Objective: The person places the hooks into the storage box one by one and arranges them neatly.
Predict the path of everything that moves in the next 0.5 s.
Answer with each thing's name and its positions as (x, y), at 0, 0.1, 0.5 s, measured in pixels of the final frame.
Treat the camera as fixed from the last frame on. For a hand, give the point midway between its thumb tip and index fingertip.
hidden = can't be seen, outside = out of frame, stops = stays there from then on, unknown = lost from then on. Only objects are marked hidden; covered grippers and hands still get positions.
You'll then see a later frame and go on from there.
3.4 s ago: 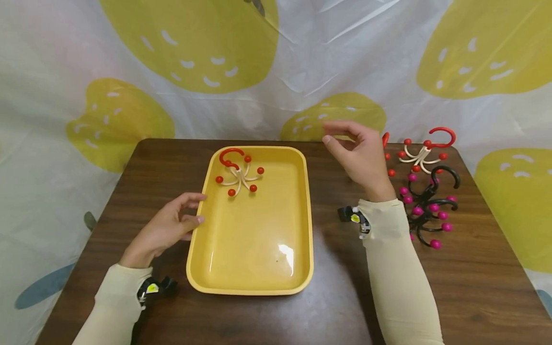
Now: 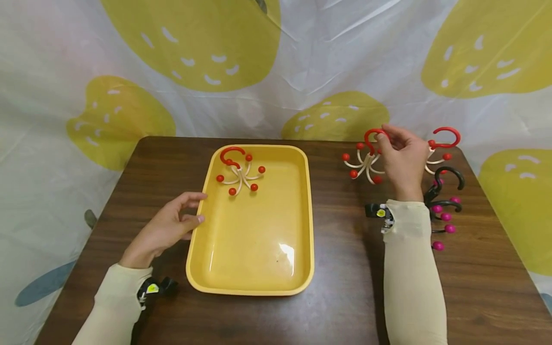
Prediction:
right hand: (377, 131) (376, 130) (366, 126)

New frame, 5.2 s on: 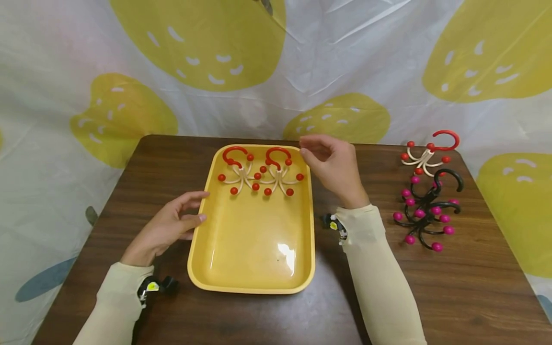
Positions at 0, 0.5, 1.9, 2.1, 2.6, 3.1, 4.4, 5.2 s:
black multi-prong hanger with pink balls: (423, 221) (423, 221) (423, 221) (423, 221) (423, 221) (423, 222) (413, 216) (383, 209)
right hand: (302, 147) (322, 150) (401, 184) (412, 190) (429, 203) (435, 203) (423, 197) (393, 187)

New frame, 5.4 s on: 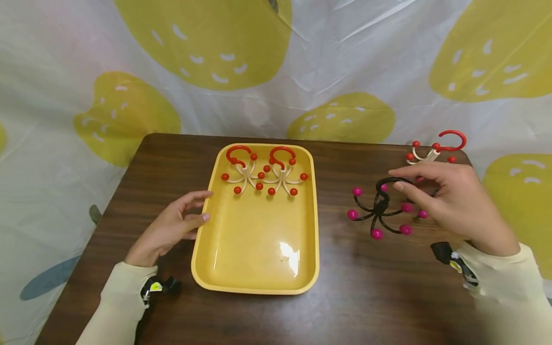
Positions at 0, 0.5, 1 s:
black multi-prong hanger with pink balls: (380, 207) (351, 203) (316, 201)
right hand: (388, 183) (357, 180) (321, 177)

